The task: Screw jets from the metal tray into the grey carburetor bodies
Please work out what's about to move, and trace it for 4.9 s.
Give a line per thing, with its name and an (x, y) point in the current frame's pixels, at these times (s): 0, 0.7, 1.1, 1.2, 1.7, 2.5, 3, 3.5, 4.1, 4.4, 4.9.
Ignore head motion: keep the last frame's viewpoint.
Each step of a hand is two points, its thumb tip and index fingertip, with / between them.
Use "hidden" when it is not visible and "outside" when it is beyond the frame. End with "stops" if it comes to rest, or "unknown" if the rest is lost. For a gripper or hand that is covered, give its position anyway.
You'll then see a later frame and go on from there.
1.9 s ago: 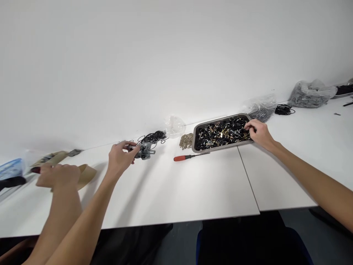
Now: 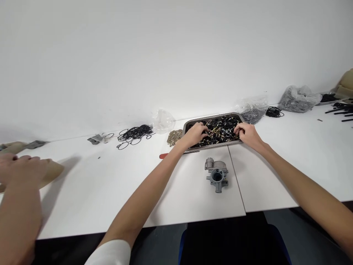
brass shaft with black lever: hidden hidden hidden hidden hidden hidden hidden (198, 172) (196, 177) (198, 179) (209, 183)
left hand: (206, 133)/(207, 134) (192, 138)/(202, 132) (197, 130)/(196, 131) (198, 129)/(196, 130) (200, 135)/(197, 136) (201, 137)/(202, 134) (188, 133)/(187, 130) (191, 168)/(192, 171) (190, 171)/(191, 177) (197, 174)/(197, 182) (204, 181)/(206, 183)
right hand: (241, 132)/(234, 134) (241, 132)/(234, 134) (240, 132)/(233, 134) (240, 132)/(234, 135) (240, 132)/(233, 135) (239, 132)/(233, 135) (229, 137)/(222, 139) (202, 160)/(202, 169) (203, 158)/(202, 169) (203, 157)/(203, 168) (202, 160)/(203, 172)

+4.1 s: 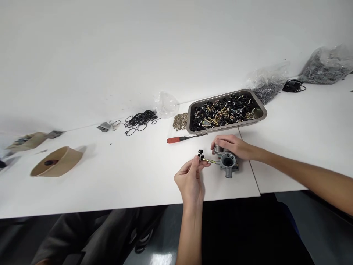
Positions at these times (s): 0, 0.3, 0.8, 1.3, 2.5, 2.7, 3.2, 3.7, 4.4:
red-handled screwdriver: (184, 138) (184, 138) (184, 138) (184, 138) (185, 137) (182, 137) (149, 121) (156, 124) (153, 123)
brass shaft with black lever: (206, 159) (209, 161) (221, 165) stops
left hand: (201, 153)/(201, 159) (208, 157)/(208, 164) (216, 163)/(217, 165) (212, 166)/(211, 164) (180, 142)/(180, 137) (178, 139)/(177, 136) (146, 115)/(139, 117) (153, 120)/(146, 119) (148, 119)/(142, 119)
right hand: (214, 140)/(212, 151) (214, 139)/(213, 151) (213, 142)/(213, 155) (213, 143)/(212, 155) (212, 143)/(213, 156) (212, 143)/(212, 156) (213, 143)/(212, 156) (212, 143)/(212, 156) (201, 118)/(200, 121)

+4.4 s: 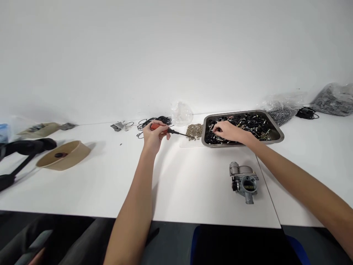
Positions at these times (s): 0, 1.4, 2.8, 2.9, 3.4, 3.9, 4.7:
red-handled screwdriver: (171, 131) (172, 128) (171, 128) (172, 128) (179, 127) (173, 126) (174, 125)
right hand: (216, 131)/(214, 134) (202, 139)/(201, 139) (199, 135)/(199, 136) (201, 135)/(201, 137) (210, 134)/(208, 131) (221, 134)/(220, 136) (218, 130)/(215, 133)

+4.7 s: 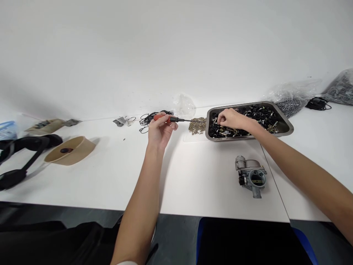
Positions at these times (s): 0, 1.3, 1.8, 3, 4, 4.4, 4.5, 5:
red-handled screwdriver: (176, 119) (180, 120) (180, 120) (214, 133) (209, 130) (206, 129) stops
small brass disc: hidden hidden hidden (261, 143) (258, 142) (258, 151) (258, 158) (256, 176)
left hand: (170, 114)/(165, 119) (174, 113)/(168, 119) (174, 115)/(168, 119) (209, 127)/(204, 127) (203, 121)/(198, 123) stops
right hand: (223, 124)/(219, 127) (223, 132)/(224, 134) (220, 123)/(218, 123) (246, 145)/(245, 150) (254, 145)/(249, 143) (259, 152)/(254, 151) (259, 157)/(253, 156) (257, 176)/(249, 174)

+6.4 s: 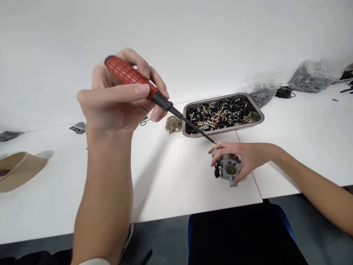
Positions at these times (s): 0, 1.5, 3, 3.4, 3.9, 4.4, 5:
red-handled screwdriver: (160, 99) (217, 141) (219, 140) (224, 138) (228, 135) (227, 137) (224, 140)
left hand: (156, 95)/(149, 82) (226, 140)/(222, 131) (224, 137)/(229, 117) (273, 147)/(300, 122) unknown
right hand: (234, 189)/(213, 169) (233, 186)/(213, 172) (233, 187)/(212, 172) (237, 187)/(212, 168) (226, 169)/(209, 157) (226, 167)/(210, 158) (228, 167)/(212, 160)

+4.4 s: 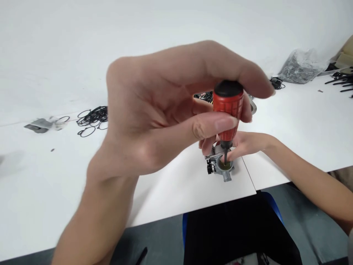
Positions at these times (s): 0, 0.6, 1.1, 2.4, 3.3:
red-handled screwdriver: hidden hidden (227, 139) (218, 123) (216, 129)
grey carburetor body: (223, 163) (223, 164) (223, 164) (217, 151) (218, 152)
brass shaft with black lever: (212, 168) (212, 168) (212, 168) (207, 152) (208, 152)
small brass disc: (224, 165) (224, 165) (224, 165) (220, 153) (220, 153)
right hand: (220, 162)/(203, 154) (222, 163)/(204, 156) (220, 165)/(203, 154) (216, 148)/(206, 141) (216, 148)/(207, 142)

